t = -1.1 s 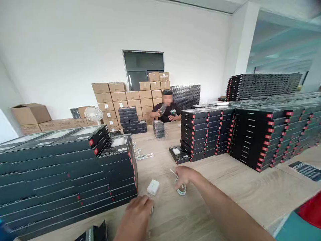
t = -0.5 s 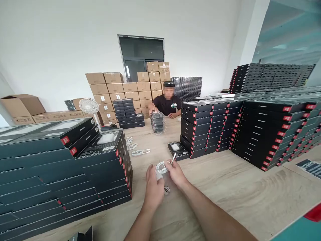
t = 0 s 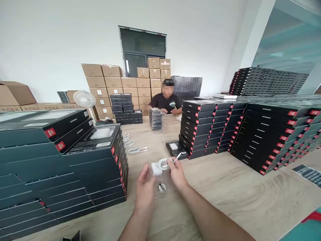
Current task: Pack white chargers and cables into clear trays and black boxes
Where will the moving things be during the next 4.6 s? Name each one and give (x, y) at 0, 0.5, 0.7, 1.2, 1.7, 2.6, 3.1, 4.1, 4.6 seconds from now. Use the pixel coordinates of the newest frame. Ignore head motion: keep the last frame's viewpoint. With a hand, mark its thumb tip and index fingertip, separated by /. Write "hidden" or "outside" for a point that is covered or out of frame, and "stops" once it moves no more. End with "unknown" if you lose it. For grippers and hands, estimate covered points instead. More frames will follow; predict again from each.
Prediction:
clear tray with white charger: (159, 176) (151, 170) (147, 171) (151, 172) (151, 172) (143, 171) (146, 171) (150, 169) (149, 173)
coiled white cable: (165, 163) (161, 169) (156, 175) (158, 181) (157, 181) (152, 177) (153, 177) (156, 178) (156, 182)
left hand: (154, 175)/(148, 163) (149, 167)/(146, 162) (151, 169)/(146, 162) (156, 173)/(151, 166) (157, 176)/(150, 167) (153, 175)/(147, 166) (155, 179)/(150, 167) (154, 176)/(152, 163) (152, 170)/(151, 161)
right hand: (168, 158)/(167, 162) (164, 163)/(162, 162) (157, 170)/(154, 165) (161, 172)/(157, 170) (157, 172)/(157, 169) (161, 172)/(159, 174) (163, 168)/(162, 170) (162, 166)/(162, 160) (161, 168)/(159, 161)

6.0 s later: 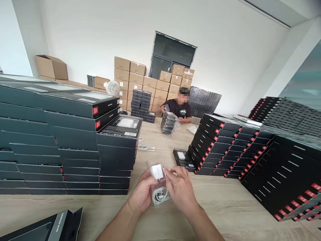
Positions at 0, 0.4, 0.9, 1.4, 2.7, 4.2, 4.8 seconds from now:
left hand: (159, 181)/(161, 167) (162, 179)/(160, 163) (161, 179)/(160, 165) (161, 180)/(161, 165) (160, 180)/(160, 167) (154, 180)/(154, 163) (156, 180)/(159, 162)
right hand: (170, 178)/(162, 170) (172, 183)/(165, 166) (173, 182)/(164, 165) (168, 176)/(164, 167) (168, 173)/(162, 166) (166, 178)/(158, 169) (169, 181)/(170, 162)

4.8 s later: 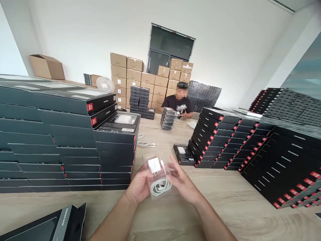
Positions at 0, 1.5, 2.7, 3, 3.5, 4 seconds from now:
clear tray with white charger: (157, 176) (175, 180) (198, 183) (192, 189) (192, 169) (167, 169)
coiled white cable: (160, 187) (171, 190) (184, 185) (179, 192) (182, 180) (167, 181)
black windowed box: (48, 226) outside (158, 210) (155, 204) (177, 191) (168, 179)
left hand: (155, 175)/(158, 158) outside/(102, 199) (175, 231)/(171, 174) (171, 222)/(168, 171) (183, 198)/(179, 157) (163, 171)/(150, 150)
right hand: (168, 175)/(169, 157) (183, 164)/(178, 163) (221, 193)/(220, 183) (214, 194)/(210, 181) (200, 179)/(191, 168) (181, 150)/(176, 147)

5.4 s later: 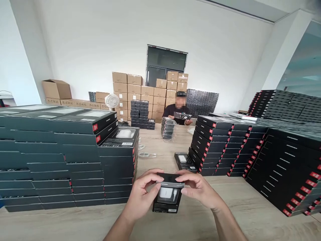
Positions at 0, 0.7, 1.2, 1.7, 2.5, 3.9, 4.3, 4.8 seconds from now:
black windowed box: (168, 195) (136, 134) (121, 129) stops
black windowed box: (185, 163) (185, 163) (185, 163) (180, 159) (164, 187) (155, 203) (161, 206) (154, 208)
left hand: (160, 183)/(164, 182) (166, 191)/(169, 189) (166, 198)/(172, 194) (159, 193)/(167, 193) (159, 174)/(162, 169) (169, 216)/(180, 182) (174, 224)/(187, 185) (168, 213)/(182, 182)
right hand: (181, 190)/(176, 180) (145, 120)/(143, 122) (120, 153)/(124, 127) (174, 165)/(175, 158) (163, 228)/(156, 223) (184, 197)/(184, 183) (186, 205)/(181, 187) (182, 198)/(179, 204)

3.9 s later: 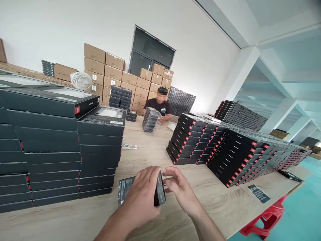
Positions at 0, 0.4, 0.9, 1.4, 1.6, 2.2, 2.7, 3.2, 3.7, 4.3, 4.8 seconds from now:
black windowed box: (140, 191) (146, 192) (141, 195) (91, 214) (65, 223) stops
clear tray with white charger: hidden hidden (165, 182) (152, 187) (152, 189) (154, 194) stops
coiled white cable: (129, 147) (129, 147) (129, 147) (129, 147) (129, 147) (127, 147) (153, 166) (160, 166) (157, 165) (153, 165) (152, 163)
left hand: (153, 200)/(164, 170) (157, 205)/(171, 172) (151, 198)/(166, 170) unknown
right hand: (167, 182)/(167, 171) (167, 189)/(164, 174) (165, 183)/(161, 189) (159, 165)/(158, 169) (161, 165)/(159, 168) (134, 150)/(134, 149) (159, 163)/(158, 160) (160, 159)/(154, 162) (156, 162)/(153, 166) (154, 164)/(148, 166) (156, 164)/(156, 159)

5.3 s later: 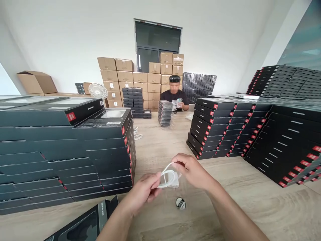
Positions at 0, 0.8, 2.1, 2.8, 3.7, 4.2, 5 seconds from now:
clear tray with white charger: (177, 189) (177, 189) (177, 189) (177, 189) (177, 189) (177, 189) (167, 166)
coiled white cable: (168, 177) (166, 176) (155, 172) (155, 169) (160, 174) (170, 173) (180, 161)
left hand: (163, 170)/(153, 187) (162, 168)/(164, 182) (163, 174)/(164, 178) (160, 165)/(162, 172) (168, 169)/(170, 173) (170, 173)/(169, 179) (162, 171)/(154, 163)
right hand: (172, 163)/(172, 168) (172, 175)/(173, 174) (162, 168)/(165, 155) (168, 173)/(167, 182) (165, 160)/(162, 157) (176, 150)/(174, 162) (183, 149)/(179, 150)

